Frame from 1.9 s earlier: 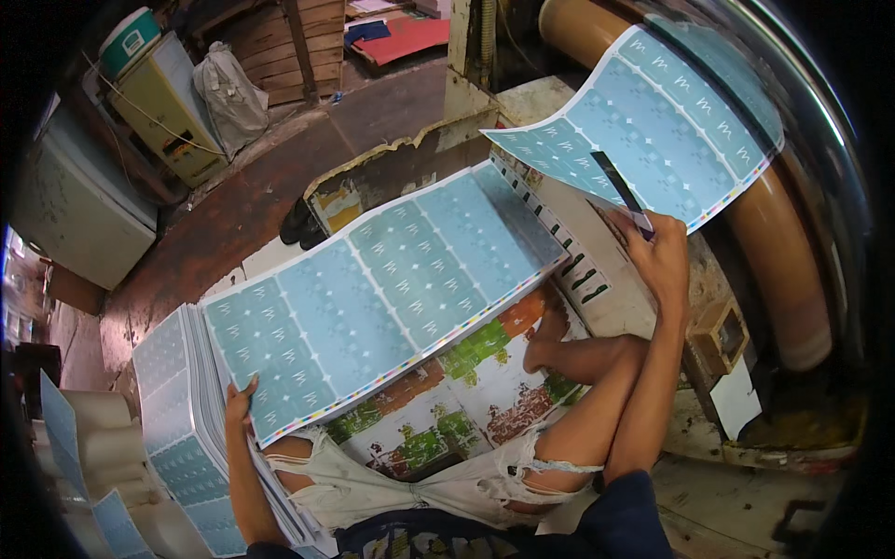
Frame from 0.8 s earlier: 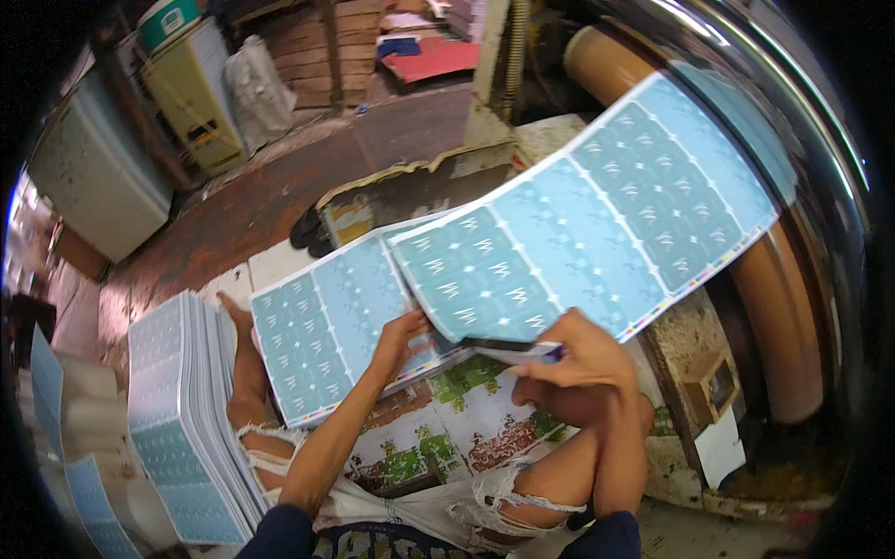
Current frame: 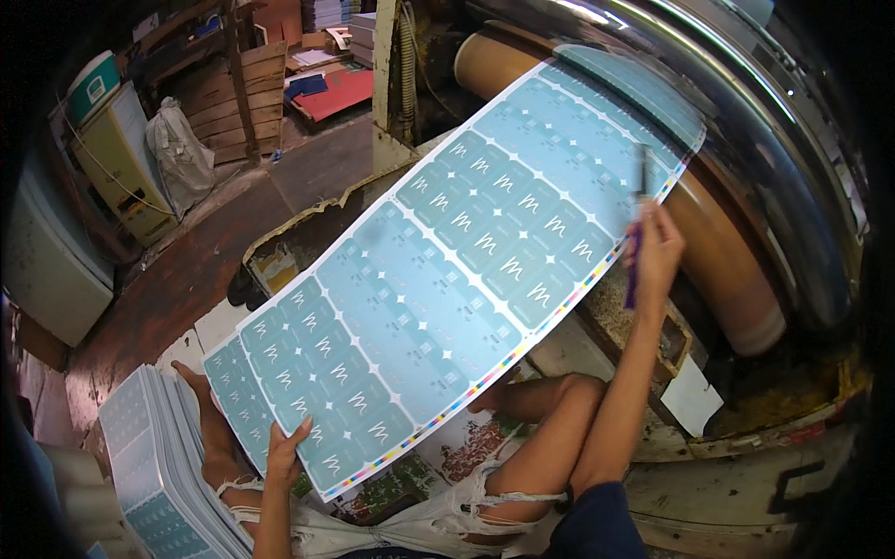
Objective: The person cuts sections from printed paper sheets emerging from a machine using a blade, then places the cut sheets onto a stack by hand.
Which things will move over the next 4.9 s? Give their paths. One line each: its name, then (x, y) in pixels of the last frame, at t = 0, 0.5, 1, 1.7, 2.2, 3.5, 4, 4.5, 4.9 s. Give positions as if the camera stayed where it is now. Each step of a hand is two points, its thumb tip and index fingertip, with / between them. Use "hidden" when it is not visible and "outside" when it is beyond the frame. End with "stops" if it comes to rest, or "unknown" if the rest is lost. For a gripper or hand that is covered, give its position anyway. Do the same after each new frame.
purple-handled knife: (639, 224) (661, 211) (647, 211) (552, 255) (516, 293) (456, 390) (485, 344) (712, 168) (657, 226)
blue-green printed sheet: (454, 273) (438, 286) (420, 317) (324, 355) (342, 347) (301, 350) (301, 350) (301, 350) hidden
blue-green printed sheet: hidden (607, 105) (610, 120) (549, 174) (516, 221) (540, 192) (573, 174) (558, 192) (404, 293)
left hand: (309, 422)/(302, 408) (294, 437)/(289, 422) (284, 459)/(276, 443) (222, 441)/(220, 433) (274, 441)/(231, 419) (361, 326)/(397, 343) (415, 364)/(419, 366) (382, 378)/(382, 369) (250, 447)/(255, 437)
right hand: (646, 206)/(636, 200) (665, 201)/(657, 198) (662, 219)/(652, 184) (575, 280)/(578, 267) (521, 311)/(533, 307) (486, 394)/(498, 390) (507, 357)/(507, 348) (717, 153)/(713, 149) (661, 218)/(660, 213)

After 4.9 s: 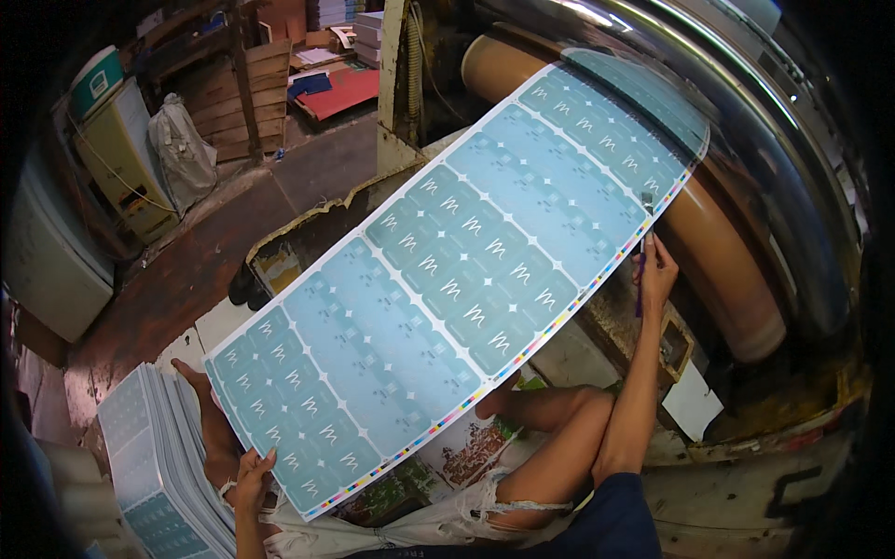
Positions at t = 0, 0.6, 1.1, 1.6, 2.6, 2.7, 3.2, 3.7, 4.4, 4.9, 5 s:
purple-handled knife: (645, 245) (649, 222) (653, 188) (521, 298) (441, 396) (435, 398) (458, 381) (512, 279) (653, 256) stops
blue-green printed sheet: (427, 310) (453, 291) (422, 288) (336, 373) (308, 419) (308, 419) (308, 419) (308, 419) hidden hidden hidden
blue-green printed sheet: (608, 137) (617, 139) (634, 123) (528, 220) (501, 280) (497, 281) (496, 278) (487, 276) (457, 315) (455, 330) (460, 335)
blue-green printed sheet: hidden hidden hidden hidden hidden hidden hidden hidden (610, 152) (620, 166) (621, 168)
left hand: (272, 451)/(277, 441) (280, 449)/(278, 434) (242, 432)/(245, 428) (248, 439)/(250, 432) (368, 426)/(354, 408) (393, 393)/(400, 387) (412, 394)/(415, 384) (386, 417)/(379, 407) (325, 460)/(322, 445) (322, 473)/(317, 458) (325, 475)/(319, 461)
right hand: (648, 238)/(648, 232) (657, 234)/(646, 200) (664, 207)/(659, 196) (530, 316)/(542, 315) (471, 399)/(474, 391) (464, 402)/(469, 395) (474, 398)/(482, 385) (520, 296)/(520, 281) (657, 248)/(653, 245) (664, 259)/(665, 229) (667, 262)/(657, 237)

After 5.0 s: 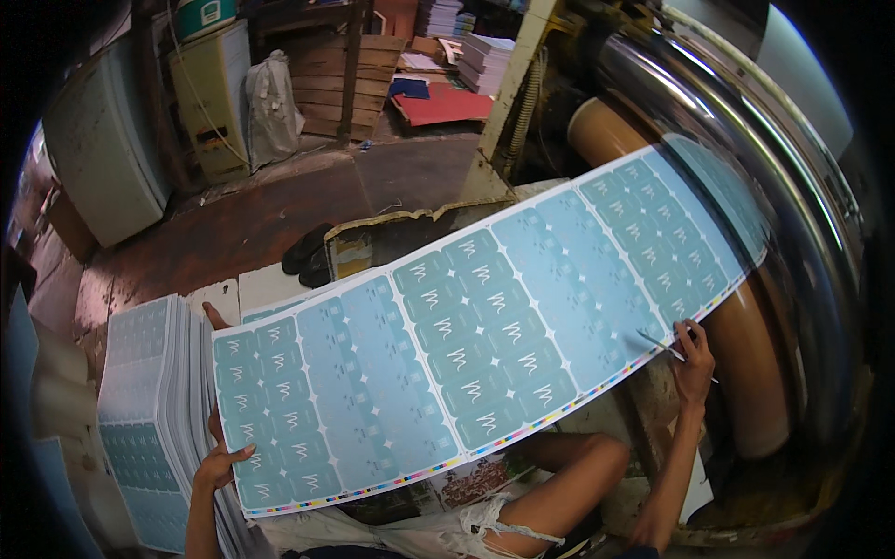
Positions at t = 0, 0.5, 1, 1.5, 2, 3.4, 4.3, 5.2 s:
purple-handled knife: (668, 349) (697, 297) (601, 317) (554, 332) (466, 392) (716, 314) (661, 349) (615, 296)
blue-green printed sheet: (427, 363) (377, 354) (351, 339) (371, 333) (332, 357) (332, 357) hidden hidden
blue-green printed sheet: (664, 238) (643, 224) (629, 245) (602, 264) (567, 293) (560, 318) (407, 373) (345, 343)
blue-green printed sheet: hidden hidden hidden hidden hidden (705, 216) (670, 234) (647, 237)
left hand: (252, 449)/(255, 433) (198, 438)/(194, 424) (222, 381)/(218, 365) (280, 429)/(240, 373) (336, 423)/(316, 387) (351, 426)/(353, 416) (216, 463)/(218, 445) (198, 402)/(201, 398)
right hand: (682, 354)/(680, 324) (693, 316)/(695, 291) (615, 329)/(617, 311) (564, 338)/(563, 325) (481, 403)/(486, 392) (718, 310)/(714, 305) (689, 361)/(691, 325) (628, 316)/(631, 305)

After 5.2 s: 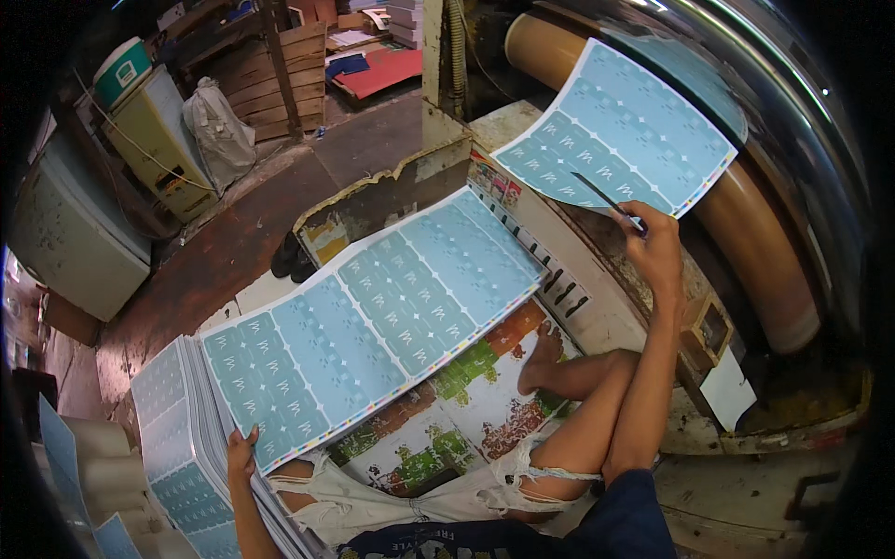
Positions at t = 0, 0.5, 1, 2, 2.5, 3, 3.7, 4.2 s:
purple-handled knife: (610, 203) (574, 240) (528, 317) (527, 252) (756, 146) (722, 208) (727, 170) (736, 103)
blue-green printed sheet: (371, 324) (397, 307) (342, 306) (342, 306) (342, 306) hidden hidden hidden
blue-green printed sheet: (622, 137) (603, 172) (577, 178) (626, 141) (620, 146) (533, 221) (537, 218) (550, 214)
blue-green printed sheet: hidden hidden hidden hidden (703, 51) (703, 51) (678, 75) (685, 54)
left hand: (252, 426)/(254, 422) (291, 400)/(289, 398) (431, 370)/(419, 334) (456, 354)/(446, 342) (430, 375)/(414, 354) (341, 441)/(331, 416) (337, 457)/(322, 436) (318, 460)/(305, 448)
right hand: (629, 218)/(629, 207) (580, 246)/(583, 244) (541, 322)/(537, 315) (552, 258)/(542, 254) (754, 133)/(747, 131) (725, 190)/(719, 189) (739, 173)/(726, 143) (729, 95)/(732, 91)

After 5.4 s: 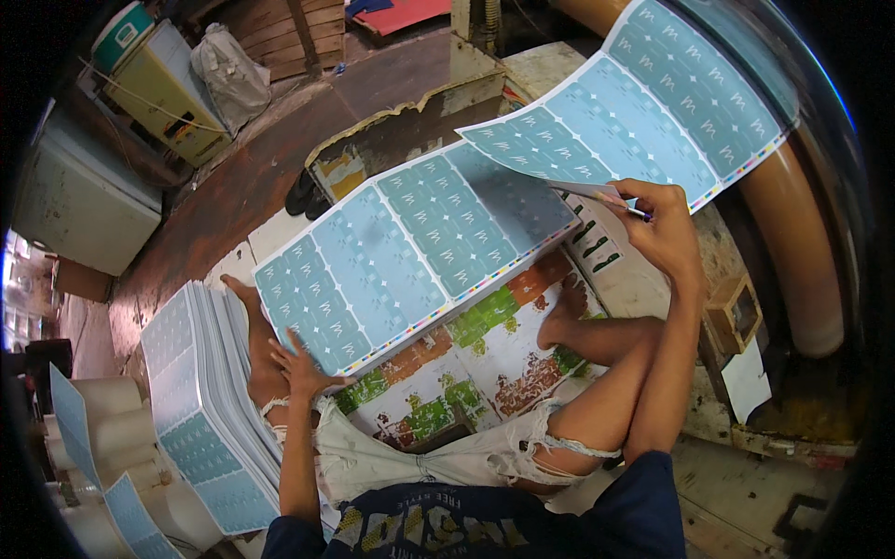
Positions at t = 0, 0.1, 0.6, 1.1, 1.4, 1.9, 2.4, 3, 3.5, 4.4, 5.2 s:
purple-handled knife: (608, 203) (608, 203) (576, 272) (524, 308) (507, 281) (757, 172) (730, 173) (752, 110) (708, 135) (642, 223) (527, 348)
blue-green printed sheet: (640, 129) (636, 120) (638, 131) (662, 116) (652, 135) (586, 156) (545, 191) (468, 229) (459, 189) (334, 214) (334, 214)
blue-green printed sheet: hidden hidden hidden hidden (751, 41) (751, 41) (730, 63) (744, 37) (756, 35) (744, 69) (675, 107)
left hand: (333, 373)/(277, 331) (342, 389)/(289, 335) (414, 329)/(383, 283) (430, 265)/(449, 265) (451, 307)/(450, 299) (367, 355)/(366, 332) (322, 392)/(322, 373) (266, 415)/(263, 399) (274, 360)/(273, 347) (357, 382)/(285, 326) (500, 267)/(502, 269)
right hand: (616, 204)/(610, 190) (608, 201)/(605, 190) (593, 273)/(579, 263) (544, 315)/(535, 302) (539, 290)/(528, 275) (761, 161)/(752, 161) (748, 188)/(750, 158) (762, 125)/(757, 100) (728, 151)/(712, 127) (661, 228)/(643, 209) (567, 335)/(570, 307)

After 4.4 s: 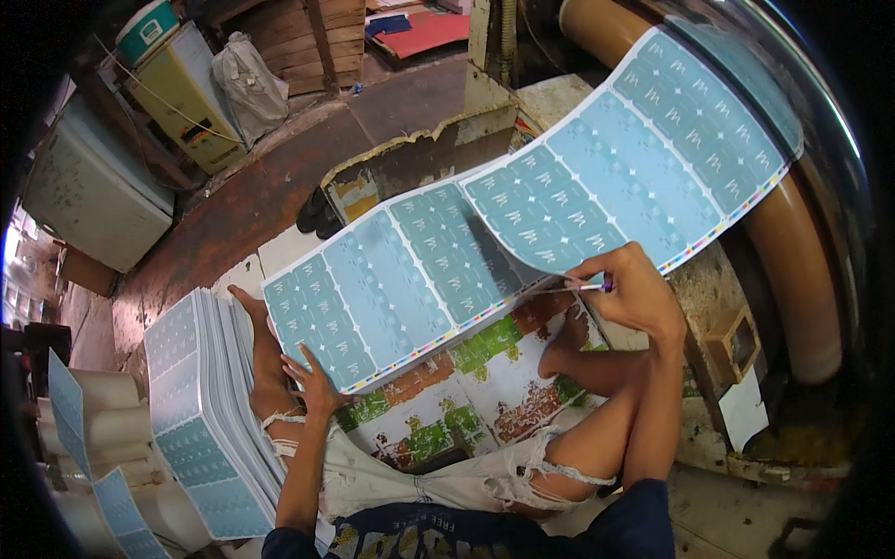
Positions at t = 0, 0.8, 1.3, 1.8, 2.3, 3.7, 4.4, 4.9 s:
purple-handled knife: (573, 286) (473, 376) (710, 185) (747, 211) (746, 217) (627, 230) (596, 247) (554, 321)
blue-green printed sheet: (636, 175) (656, 149) (599, 186) (595, 198) (552, 234) (426, 279) (452, 232) (452, 232)
blue-green printed sheet: hidden hidden hidden (730, 91) (730, 91) (650, 158) (643, 145) (665, 159)
left hand: (357, 396)/(301, 345) (469, 314)/(474, 314) (407, 349)/(403, 333) (376, 373)/(372, 354) (342, 393)/(333, 371) (299, 356)/(297, 347) (472, 332)/(468, 290) (507, 254)/(533, 263)
right hand: (589, 290)/(577, 275) (502, 369)/(509, 348) (712, 189)/(707, 183) (752, 198)/(746, 198) (745, 219)/(757, 200) (641, 242)/(635, 225) (607, 255)/(605, 251) (593, 318)/(594, 310)

